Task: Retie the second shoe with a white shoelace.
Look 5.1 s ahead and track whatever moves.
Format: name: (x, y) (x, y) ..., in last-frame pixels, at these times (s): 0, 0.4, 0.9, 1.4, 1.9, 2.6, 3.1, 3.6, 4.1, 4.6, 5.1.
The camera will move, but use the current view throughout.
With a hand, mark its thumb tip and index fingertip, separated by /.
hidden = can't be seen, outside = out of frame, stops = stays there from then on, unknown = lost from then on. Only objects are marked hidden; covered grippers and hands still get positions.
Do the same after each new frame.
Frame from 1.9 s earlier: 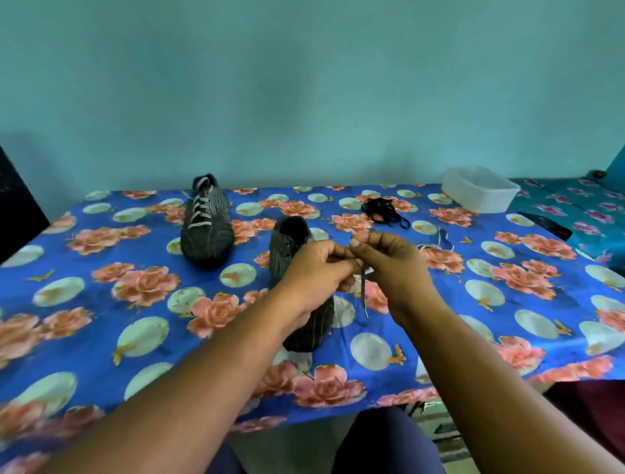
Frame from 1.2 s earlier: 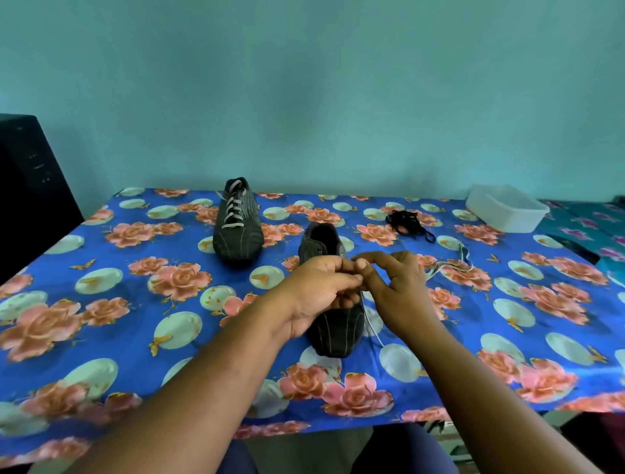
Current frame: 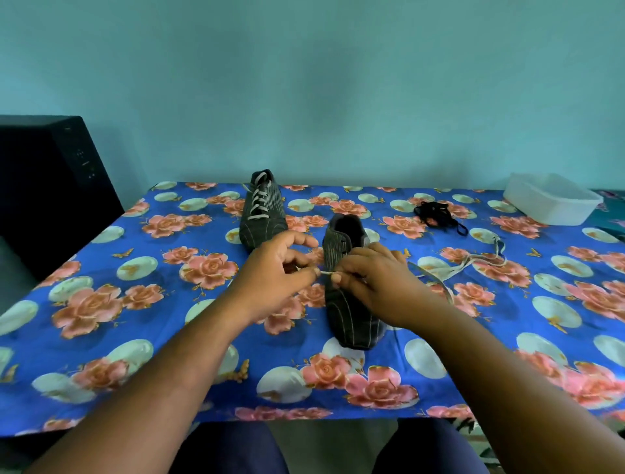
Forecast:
white shoelace: (430, 276) (425, 276) (426, 277) (423, 278) (335, 278) (327, 280) (338, 281) (331, 284) (342, 284) (332, 280) (337, 281)
left hand: (317, 268)/(319, 244) (308, 266)/(308, 278) (309, 268)/(311, 252) (331, 275)/(321, 275) (266, 277)/(262, 281) (311, 281)/(304, 290) (298, 280)/(295, 247) (307, 279)/(300, 283) (308, 272)/(308, 262) (305, 274)/(296, 277) (317, 277)/(319, 251)
right hand: (334, 276)/(337, 283) (328, 274)/(334, 288) (335, 276)/(343, 291) (329, 274)/(333, 283) (358, 273)/(360, 285) (340, 276)/(342, 283) (350, 276)/(351, 281) (351, 278)/(351, 284) (358, 276)/(359, 284) (361, 279)/(360, 289) (356, 277)/(355, 283)

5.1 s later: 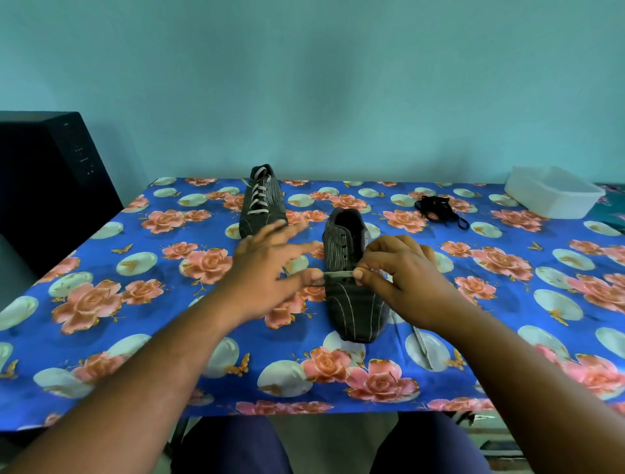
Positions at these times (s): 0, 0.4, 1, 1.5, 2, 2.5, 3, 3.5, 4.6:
white shoelace: (339, 275) (335, 277) (341, 273) (317, 273) (345, 273) (302, 268) (357, 261) (269, 279) (361, 306)
left hand: (319, 271)/(320, 245) (309, 272)/(304, 273) (332, 270)/(333, 257) (274, 271)/(268, 273) (345, 273)/(337, 272) (282, 263)/(276, 268) (354, 261)/(355, 265) (368, 261)/(361, 273) (359, 273)/(359, 271)
right hand: (358, 270)/(357, 276) (362, 275)/(362, 284) (350, 269)/(351, 274) (380, 269)/(379, 279) (349, 268)/(348, 270) (394, 266)/(392, 276) (368, 255)/(371, 269) (378, 253)/(369, 258) (386, 273)/(384, 271)

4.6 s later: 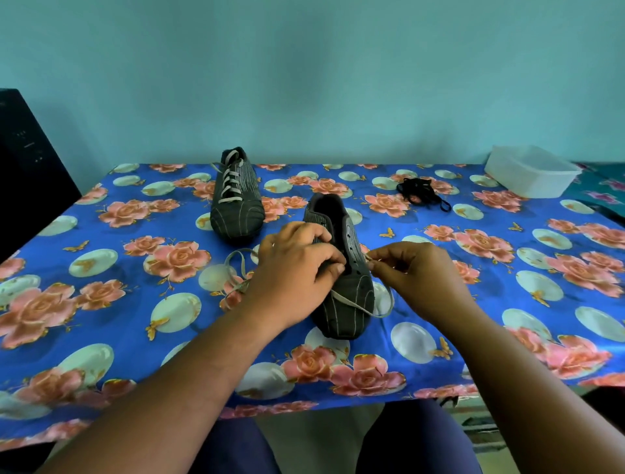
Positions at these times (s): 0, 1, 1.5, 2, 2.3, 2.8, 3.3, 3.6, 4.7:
white shoelace: (344, 300) (342, 303) (342, 303) (343, 307) (337, 304) (331, 303) (350, 279) stops
left hand: (340, 264)/(341, 261) (349, 259)/(350, 263) (350, 260)/(350, 264) (343, 257)/(335, 262) (325, 236)/(318, 248) (367, 300)/(331, 244) (375, 305)/(343, 257) (374, 305)/(350, 267) (373, 304)/(348, 261)
right hand: (369, 263)/(368, 261) (384, 272)/(395, 285) (358, 263)/(355, 266) (357, 283)/(357, 281) (347, 268)/(360, 276) (340, 253)/(348, 259) (469, 204)/(461, 226) (393, 246)/(419, 217) (378, 254)/(381, 236)

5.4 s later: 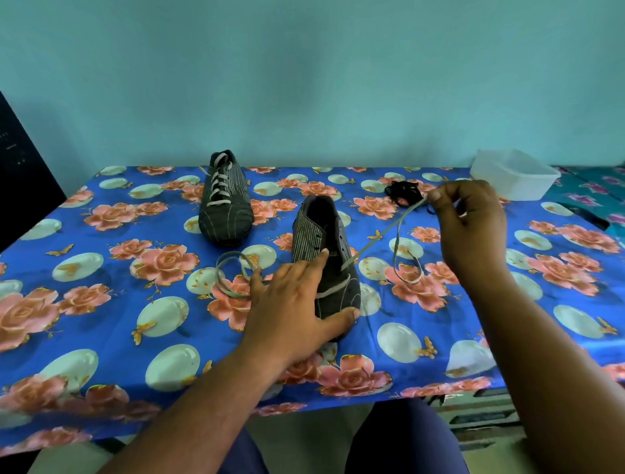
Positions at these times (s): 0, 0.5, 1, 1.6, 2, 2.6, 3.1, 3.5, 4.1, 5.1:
white shoelace: (346, 267) (345, 288) (313, 300) (247, 299) (230, 306) (240, 301) (263, 308) (314, 311) (319, 312) (319, 312)
left hand: (357, 306)/(324, 247) (334, 295)/(315, 247) (249, 307)/(253, 283) (219, 304)/(211, 310) (200, 279)/(197, 280) (230, 259)/(229, 251) (272, 243)/(277, 253) (285, 274)/(292, 270) (301, 267)/(296, 273) (311, 276)/(302, 281)
right hand: (437, 192)/(435, 204) (378, 286)/(385, 270) (386, 253)/(377, 242) (256, 283)/(266, 284) (237, 312)/(265, 305) (241, 268)/(252, 270) (269, 282)/(281, 286) (322, 270)/(326, 273) (324, 271)/(316, 267) (312, 278)/(312, 279)

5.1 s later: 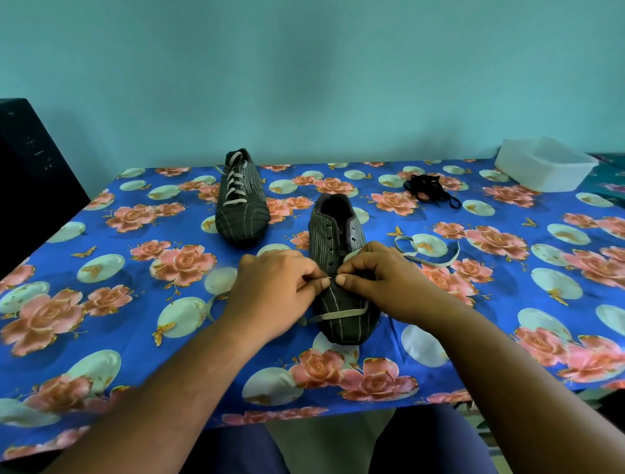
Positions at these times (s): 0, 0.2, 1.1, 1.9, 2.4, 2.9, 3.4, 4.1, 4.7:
white shoelace: (340, 314) (343, 312) (347, 273) (356, 263) (346, 275) (361, 259) (349, 266) (357, 255) (352, 256)
left hand: (331, 276)/(321, 281) (348, 281)/(318, 280) (342, 285)/(328, 244) (352, 290)/(331, 256) (354, 292)/(333, 258) (354, 285)/(333, 257) (371, 303)/(333, 258) stops
right hand: (332, 277)/(332, 279) (337, 272)/(340, 276) (350, 268)/(345, 262) (407, 237)/(408, 237) (354, 267)/(353, 267) (431, 226)/(432, 228) (362, 259)/(356, 252) (385, 223)/(384, 216) (356, 253)/(357, 244)

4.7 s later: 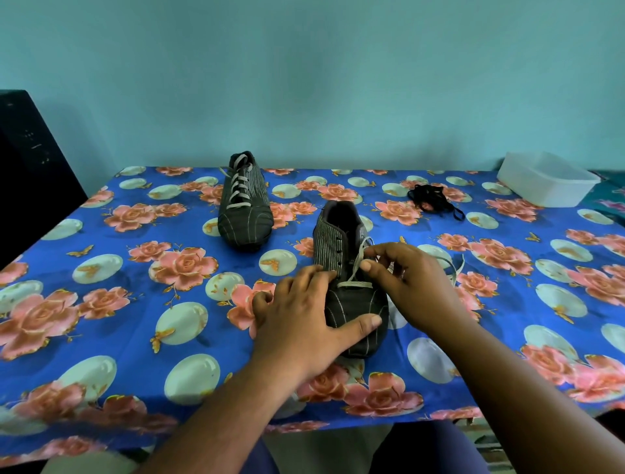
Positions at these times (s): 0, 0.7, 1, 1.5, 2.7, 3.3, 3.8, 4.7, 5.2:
white shoelace: (358, 266) (348, 259) (339, 248) (339, 263) (356, 281) (395, 212) (406, 150) (429, 35) (353, 285)
left hand: (378, 317)/(338, 270) (375, 312)/(341, 277) (343, 259)/(336, 268) (314, 249)/(323, 260) (306, 184)/(318, 208) (350, 40)/(379, 49) outside unknown
right hand: (362, 263)/(364, 254) (335, 238)/(347, 247) (348, 239)/(343, 250) (366, 261)/(370, 264) (429, 192)/(427, 195) (489, 44)/(452, 18) outside unknown

